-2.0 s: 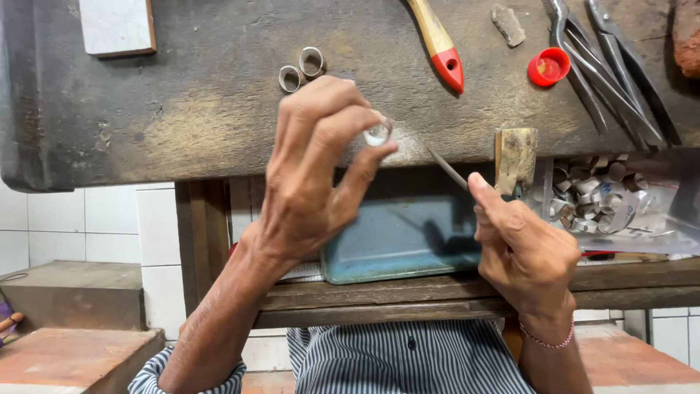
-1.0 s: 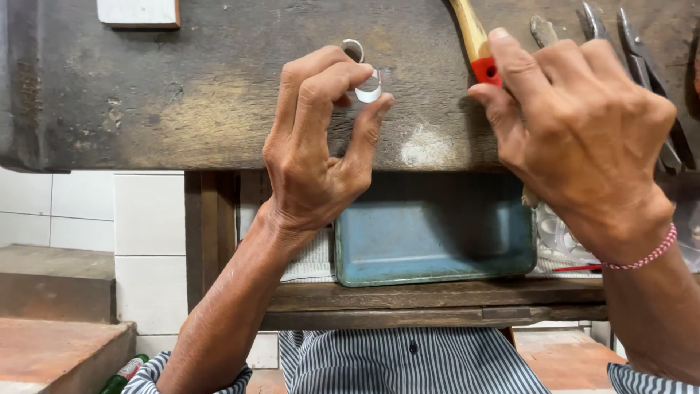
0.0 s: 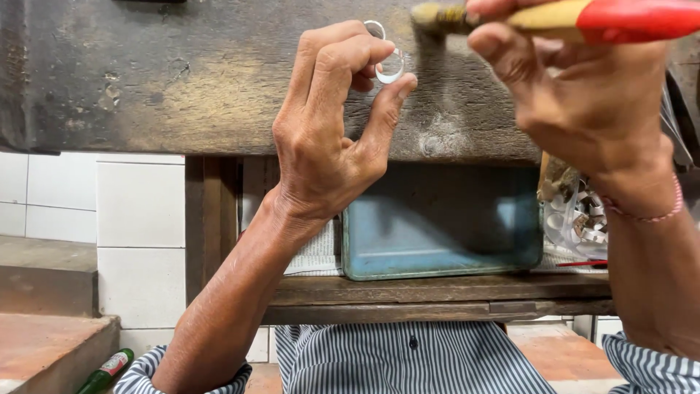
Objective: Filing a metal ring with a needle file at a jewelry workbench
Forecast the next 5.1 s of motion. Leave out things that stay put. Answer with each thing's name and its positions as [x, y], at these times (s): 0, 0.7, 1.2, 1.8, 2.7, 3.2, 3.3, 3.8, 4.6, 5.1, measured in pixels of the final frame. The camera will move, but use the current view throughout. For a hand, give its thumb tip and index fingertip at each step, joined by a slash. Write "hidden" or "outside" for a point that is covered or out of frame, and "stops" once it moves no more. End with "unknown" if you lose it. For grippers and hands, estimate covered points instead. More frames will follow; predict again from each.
silver metal ring: [389, 66] [377, 66] [370, 56] [371, 45] [378, 58] [398, 64] [387, 63] [385, 57] [387, 54] [395, 67]
red-tipped wooden paintbrush: [558, 19] [543, 119] [551, 123] [549, 163] [585, 182] [557, 146] [548, 152] [559, 191] [558, 182] [573, 193]
left hand: [403, 71]/[389, 54] [395, 71]/[379, 53] [389, 61]/[364, 49] [388, 52]/[365, 38] [394, 63]/[372, 49] [406, 68]/[393, 54] [403, 68]/[386, 55] [397, 65]/[380, 50] [401, 59]/[382, 41] [412, 81]/[397, 56]
right hand: [482, 27]/[502, 49] [477, 137]/[473, 112] [489, 139]/[482, 117] [506, 179]/[499, 159] [572, 218]/[537, 181] [520, 166]/[517, 134] [506, 165]/[499, 146] [533, 199]/[523, 177] [516, 185]/[512, 159] [572, 235]/[558, 202]

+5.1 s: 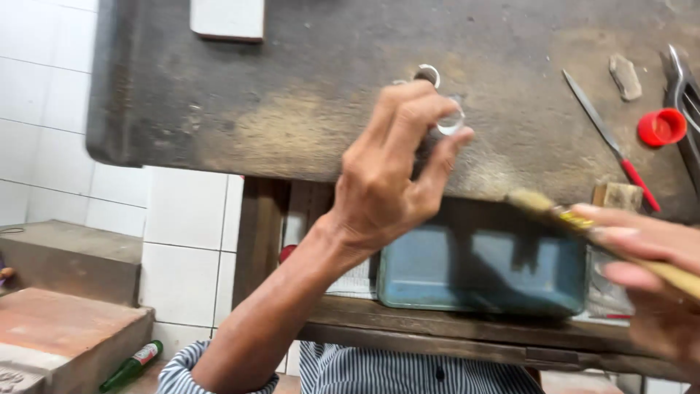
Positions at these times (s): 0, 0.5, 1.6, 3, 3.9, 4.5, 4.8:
silver metal ring: [450, 118] [455, 114] [420, 115] [410, 123] [347, 108] [408, 119] [443, 119]
red-tipped wooden paintbrush: [623, 246] [624, 293] [479, 62] stops
left hand: [465, 131]/[453, 109] [471, 128]/[457, 106] [431, 122]/[410, 102] [422, 133]/[405, 112] [358, 115]/[349, 119] [421, 126]/[404, 108] [455, 124]/[433, 100]
right hand: [621, 290]/[606, 255] [580, 274]/[566, 217] outside [643, 355]/[622, 327] [688, 225]/[660, 240] outside/[696, 280] [667, 287]/[677, 274]

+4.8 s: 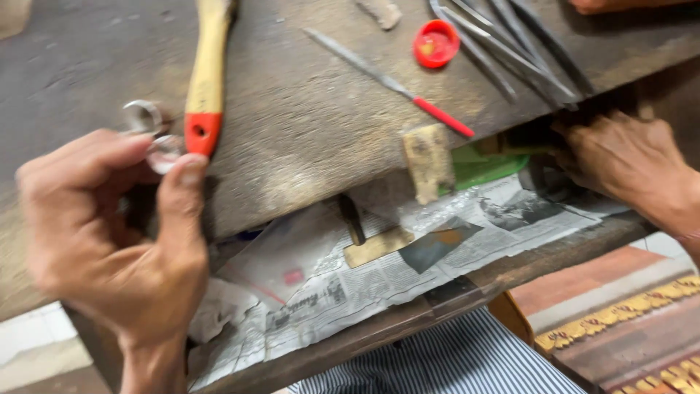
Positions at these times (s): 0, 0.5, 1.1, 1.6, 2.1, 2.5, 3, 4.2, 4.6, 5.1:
silver metal ring: [166, 154] [166, 145] [153, 147] [131, 138] [136, 138] [135, 142] [112, 149] [62, 141] [48, 138] outside
brass-bristle wooden brush: hidden [512, 227] [419, 218] [393, 215] [416, 244] [454, 320] [298, 154] [187, 206] [299, 119] [189, 147]
wooden drawer with trays: hidden hidden hidden hidden [354, 215] [392, 300] [383, 304] stops
left hand: [189, 151]/[131, 144] [185, 141]/[136, 139] [176, 140]/[129, 142] [156, 133]/[108, 126] [169, 144]/[125, 134] [166, 143]/[121, 139] [138, 148]/[99, 143] [81, 146]/[46, 138] [65, 145]/[29, 133] outside
right hand: [566, 160]/[572, 143] [531, 220]/[497, 155] [412, 250]/[407, 168] [374, 243]/[397, 161] [407, 276]/[400, 190] [445, 351]/[427, 276] [311, 179]/[278, 99] [214, 190]/[165, 174] [305, 139]/[283, 84] [217, 152]/[158, 120]

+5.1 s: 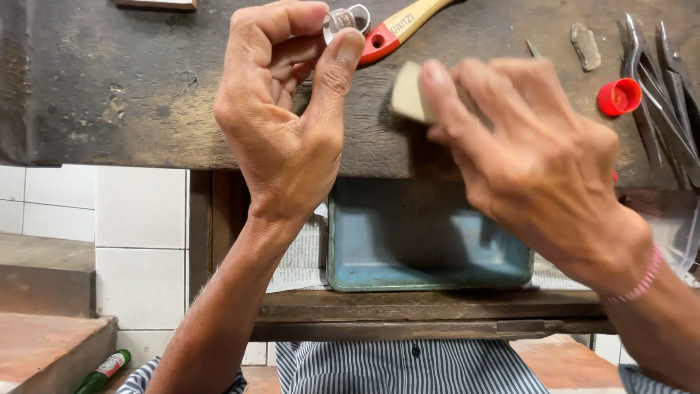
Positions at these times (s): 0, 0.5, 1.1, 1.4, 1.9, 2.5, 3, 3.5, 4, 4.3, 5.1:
silver metal ring: [339, 26] hidden hidden hidden [345, 56] [383, 61] [390, 57] [391, 59] hidden hidden [437, 94]
brass-bristle wooden brush: [429, 98] [383, 125] [300, 138] [454, 162] [466, 178] [513, 166] [537, 123] [490, 186] [419, 231] [341, 266] [270, 231]
left hand: [350, 35]/[317, 16] [262, 22]/[226, 19] [200, 26]/[121, 37] [247, 33]/[187, 21] [366, 70]/[330, 57] [400, 70]/[377, 50] [402, 66]/[383, 50] [405, 67]/[380, 49] [335, 38]/[320, 36] [338, 20]/[309, 5] [446, 128]/[424, 77]
right hand: [437, 113]/[437, 67] [421, 125]/[379, 105] [321, 150]/[276, 132] [448, 201]/[408, 158] [483, 212]/[454, 160] [525, 184]/[520, 157] [529, 161]/[546, 118] [495, 200]/[495, 165] [434, 254]/[421, 214] [347, 243]/[316, 199] [519, 255]/[469, 218]

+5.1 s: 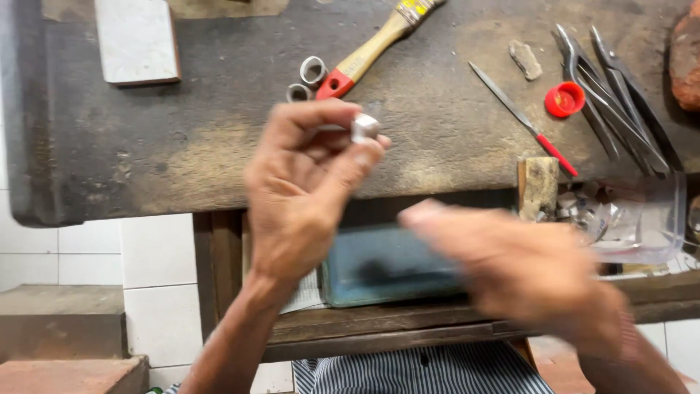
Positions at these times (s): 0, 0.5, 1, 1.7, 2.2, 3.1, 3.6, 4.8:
silver metal ring: [365, 128] [431, 170] [447, 186] [511, 242] [536, 241] [531, 240] stops
red-handled needle file: [524, 119] [526, 115] [531, 121] [591, 256] [630, 243] [612, 244] [552, 255] [551, 248]
left hand: [379, 154]/[352, 116] [433, 197]/[423, 155] [449, 208]/[444, 175] [513, 251]/[515, 240] [539, 251]/[543, 239] [521, 233]/[520, 233] [526, 248]/[535, 231] [525, 254]/[521, 233]
right hand: [483, 255]/[429, 226] [555, 150]/[557, 134] [565, 137]/[565, 126] [631, 266]/[611, 271] [651, 251]/[653, 256] [610, 274]/[600, 253] [535, 261]/[546, 246] [536, 255]/[541, 244]

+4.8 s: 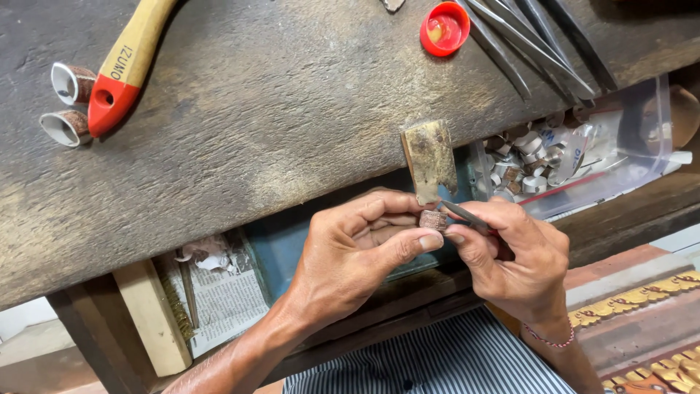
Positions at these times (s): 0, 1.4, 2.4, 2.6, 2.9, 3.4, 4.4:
silver metal ring: [433, 221] [423, 208] [419, 212] [421, 211] [424, 208] [419, 210] [416, 213]
red-handled needle file: [470, 218] [452, 207] [445, 219] [439, 220] [433, 219] [457, 199] [445, 222]
left hand: [431, 243]/[430, 212] [421, 231]/[420, 202] [412, 224]/[415, 205] [412, 221]/[412, 205] [418, 226]/[413, 196] [411, 223]/[406, 190] [409, 223]/[405, 199]
right hand: [456, 228]/[462, 213] [452, 223]/[462, 201] [482, 246]/[468, 221] [497, 248]/[460, 228] [505, 240]/[452, 227] [488, 234]/[474, 211] [491, 246]/[467, 233]

